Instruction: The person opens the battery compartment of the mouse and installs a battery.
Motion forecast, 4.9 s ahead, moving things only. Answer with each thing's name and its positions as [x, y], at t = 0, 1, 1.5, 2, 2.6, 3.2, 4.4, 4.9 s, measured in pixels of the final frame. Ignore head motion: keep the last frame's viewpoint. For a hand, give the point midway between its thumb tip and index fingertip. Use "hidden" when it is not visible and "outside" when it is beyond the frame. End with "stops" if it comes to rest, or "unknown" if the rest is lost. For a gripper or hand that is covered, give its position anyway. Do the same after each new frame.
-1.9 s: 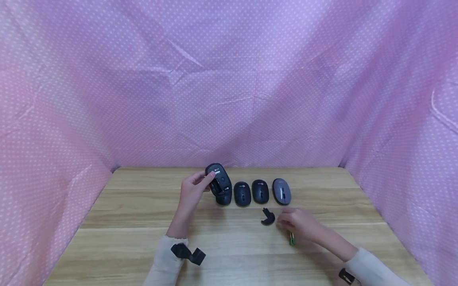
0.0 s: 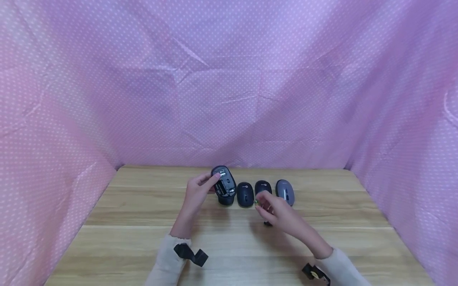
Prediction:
black wireless mouse: [223, 181] [226, 184] [227, 184] [229, 183] [230, 180] [229, 178] [234, 179] [236, 182]
green and gold battery: [258, 203] [243, 186] [241, 190] [236, 193] [237, 192] [235, 189] [233, 186] [232, 190]
left hand: [216, 176] [219, 178] [220, 178] [222, 180] [221, 178] [219, 176] [225, 176] [228, 177]
right hand: [254, 207] [239, 191] [241, 192] [235, 197] [236, 196] [236, 195] [238, 185] [233, 192]

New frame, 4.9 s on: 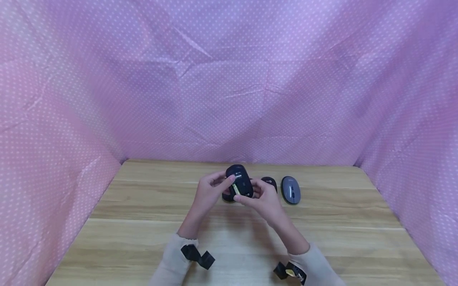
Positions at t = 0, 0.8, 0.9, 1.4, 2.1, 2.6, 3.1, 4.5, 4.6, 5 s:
right hand: [237, 191] [237, 193] [237, 193] [238, 193] [236, 193] [237, 195] [251, 200] [275, 226] stops

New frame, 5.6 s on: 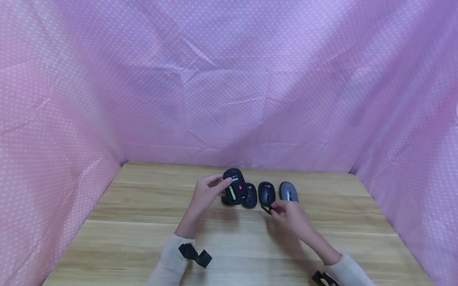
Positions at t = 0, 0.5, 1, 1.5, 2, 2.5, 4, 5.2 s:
black battery cover: [268, 208] [255, 195] [240, 195] [240, 195] [241, 193] [241, 193] [240, 199] [240, 202]
right hand: [270, 213] [258, 195] [244, 199] [246, 198] [247, 197] [246, 197] stops

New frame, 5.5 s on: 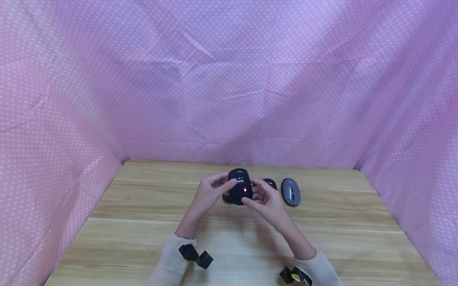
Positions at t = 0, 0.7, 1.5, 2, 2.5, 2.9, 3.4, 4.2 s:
black wireless mouse: [240, 186] [242, 188] [238, 180] [221, 191] [211, 193] [206, 190] stops
right hand: [243, 191] [245, 191] [243, 183] [228, 185] [212, 193] [206, 190] [206, 191] [204, 193]

